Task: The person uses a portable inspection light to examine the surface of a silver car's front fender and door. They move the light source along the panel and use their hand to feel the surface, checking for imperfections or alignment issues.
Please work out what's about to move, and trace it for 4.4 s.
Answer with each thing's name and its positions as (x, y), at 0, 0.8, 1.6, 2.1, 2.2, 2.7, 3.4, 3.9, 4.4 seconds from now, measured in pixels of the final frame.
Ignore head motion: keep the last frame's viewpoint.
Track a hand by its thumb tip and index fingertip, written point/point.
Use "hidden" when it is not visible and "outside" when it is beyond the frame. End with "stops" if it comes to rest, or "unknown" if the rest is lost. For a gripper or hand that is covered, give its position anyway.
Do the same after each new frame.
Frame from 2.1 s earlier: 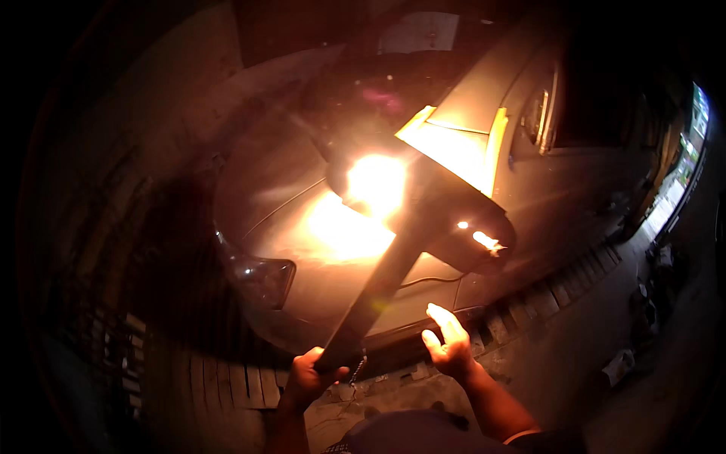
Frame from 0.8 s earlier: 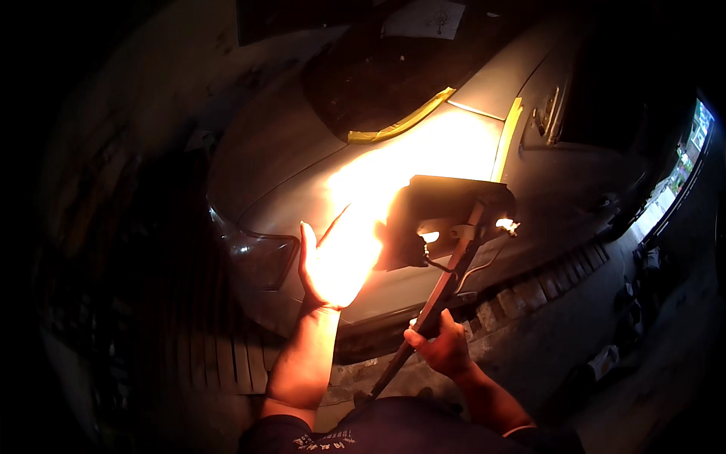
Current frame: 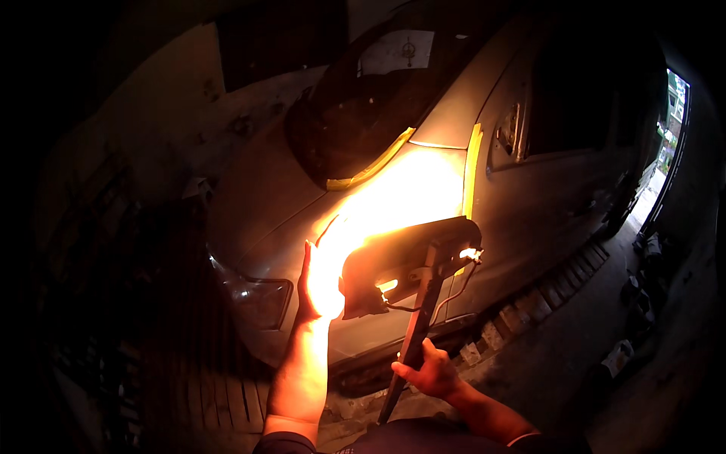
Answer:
long-handled inspection lamp: (429, 284) (426, 284) (465, 278) (471, 274) (463, 271) (474, 273) (489, 279) (498, 283) (522, 288)
left hand: (311, 243)/(343, 221) (347, 238)/(347, 208) (392, 212)/(397, 176) (367, 226)/(353, 192) (376, 205)/(374, 177) (343, 246)/(319, 208) (408, 236)/(427, 211) (439, 223)/(445, 186) (435, 202)/(431, 159)
right hand: (395, 366)/(412, 353) (398, 363)/(414, 349) (420, 351)/(436, 342) (429, 345)/(446, 335) (422, 345)/(439, 335) (432, 342)/(449, 333) (445, 340)/(459, 332) (458, 335)/(471, 327) (483, 338)/(493, 330)

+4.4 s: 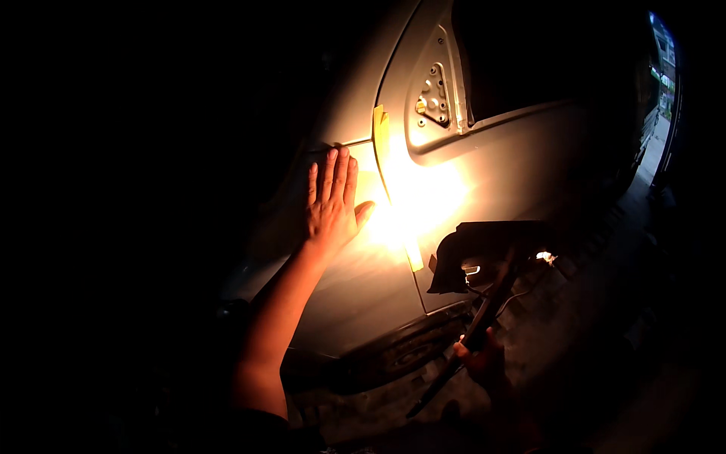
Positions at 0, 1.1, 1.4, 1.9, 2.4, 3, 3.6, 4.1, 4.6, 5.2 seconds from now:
long-handled inspection lamp: (503, 284) (618, 282) (649, 276) (629, 255) (607, 229) (595, 218) (593, 213) (598, 216) stops
left hand: (372, 204)/(350, 161) (383, 264)/(356, 235) (390, 245)/(367, 220) (482, 200)/(478, 200) (574, 208)/(575, 205) (572, 241)/(569, 242) (582, 194)/(585, 179) (577, 168)/(584, 147) (575, 167)/(579, 155) (587, 169)/(585, 168)
right hand: (457, 347)/(471, 336) (574, 324)/(581, 323) (617, 303)/(620, 306) (609, 276)/(613, 277) (592, 250)/(594, 252) (582, 238)/(583, 238) (581, 235)/(581, 235) (585, 233)/(584, 233) stops

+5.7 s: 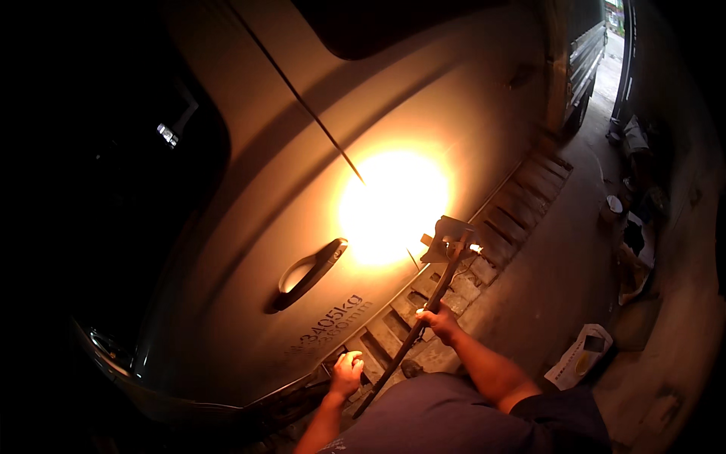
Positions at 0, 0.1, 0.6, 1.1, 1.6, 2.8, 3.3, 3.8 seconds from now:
long-handled inspection lamp: (455, 262) (448, 263) (458, 263) (458, 263) (449, 267) (442, 270) (442, 271) (446, 266)
left hand: (361, 360)/(360, 355) (360, 372)/(355, 361) (364, 387)/(364, 392) (361, 405)/(358, 402) (359, 389)/(360, 394) (378, 353)/(374, 353) (373, 363)/(368, 361) (361, 401)/(355, 400)

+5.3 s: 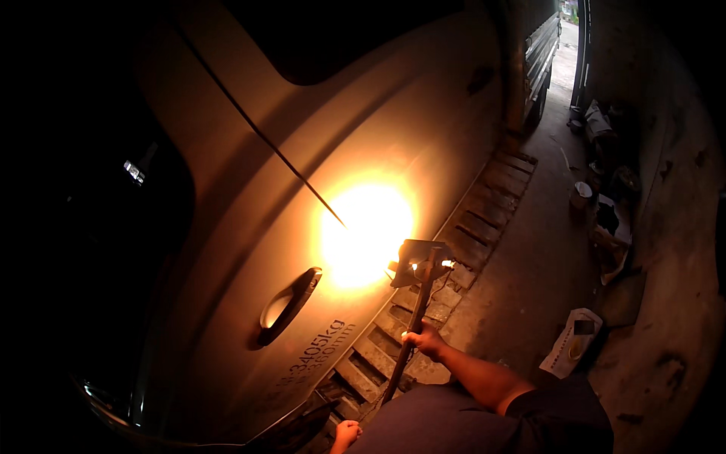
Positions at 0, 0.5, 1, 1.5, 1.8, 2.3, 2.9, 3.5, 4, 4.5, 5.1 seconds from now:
long-handled inspection lamp: (427, 283) (426, 283) (429, 279) (431, 278) (430, 277) (429, 282) (423, 294) (418, 305) (406, 309) (399, 309) (417, 310)
left hand: (357, 422)/(360, 427) (362, 423)/(358, 426) (362, 421)/(363, 422) (366, 414)/(368, 415) (365, 418)/(366, 420) (376, 396)/(360, 383) (376, 386)/(379, 375) (362, 381)/(359, 381) (357, 381)/(352, 382) (360, 388)/(354, 389) (369, 382)/(365, 383)
right hand: (404, 336)/(408, 332) (403, 336)/(408, 333) (407, 335)/(411, 330) (409, 331)/(414, 323) (408, 330)/(411, 325) (401, 330)/(401, 329) (393, 343)/(392, 341) (404, 354)/(405, 354) (456, 298)/(461, 310) (436, 244)/(439, 248) (342, 246)/(363, 230)

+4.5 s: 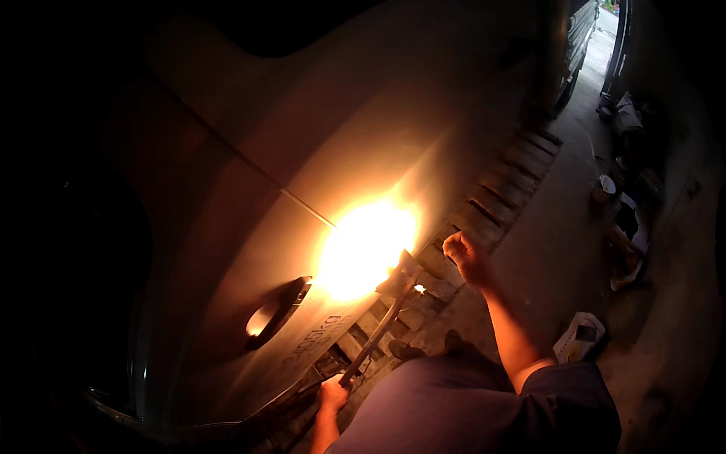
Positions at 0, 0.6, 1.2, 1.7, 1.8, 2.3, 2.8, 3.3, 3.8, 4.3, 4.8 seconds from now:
long-handled inspection lamp: (399, 300) (418, 304) (421, 303) (413, 295) (412, 293) (407, 288) (408, 293) (407, 291) stops
right hand: (446, 246)/(449, 250) (335, 249)/(361, 230) (383, 214)/(381, 213) (461, 228)/(462, 231) (460, 230)/(461, 232) (383, 210)/(403, 206) (380, 188)/(398, 184) (390, 202)/(414, 194) (434, 183)/(435, 179) (450, 203)/(446, 200) (456, 221)/(459, 221)

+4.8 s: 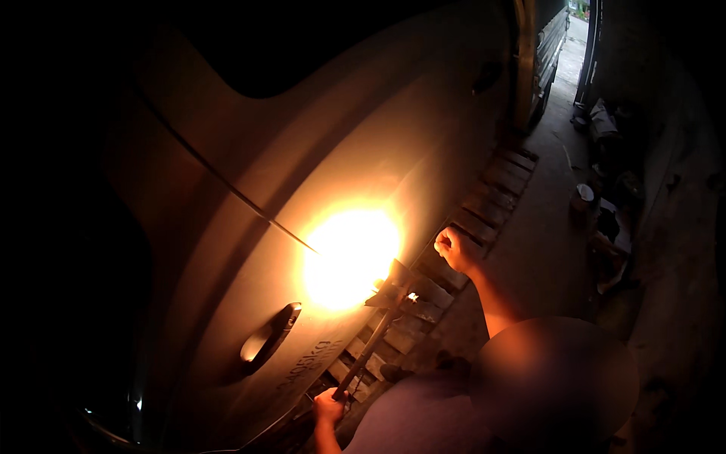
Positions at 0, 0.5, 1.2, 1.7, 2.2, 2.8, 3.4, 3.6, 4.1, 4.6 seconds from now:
right hand: (435, 243)/(439, 243) (395, 235)/(403, 234) (435, 243)/(431, 244) (388, 231)/(385, 232) (419, 235)/(423, 241) (405, 231)/(422, 233) (461, 312)/(456, 311) (464, 320)/(462, 320) (451, 281)/(452, 281) (423, 239)/(430, 240)

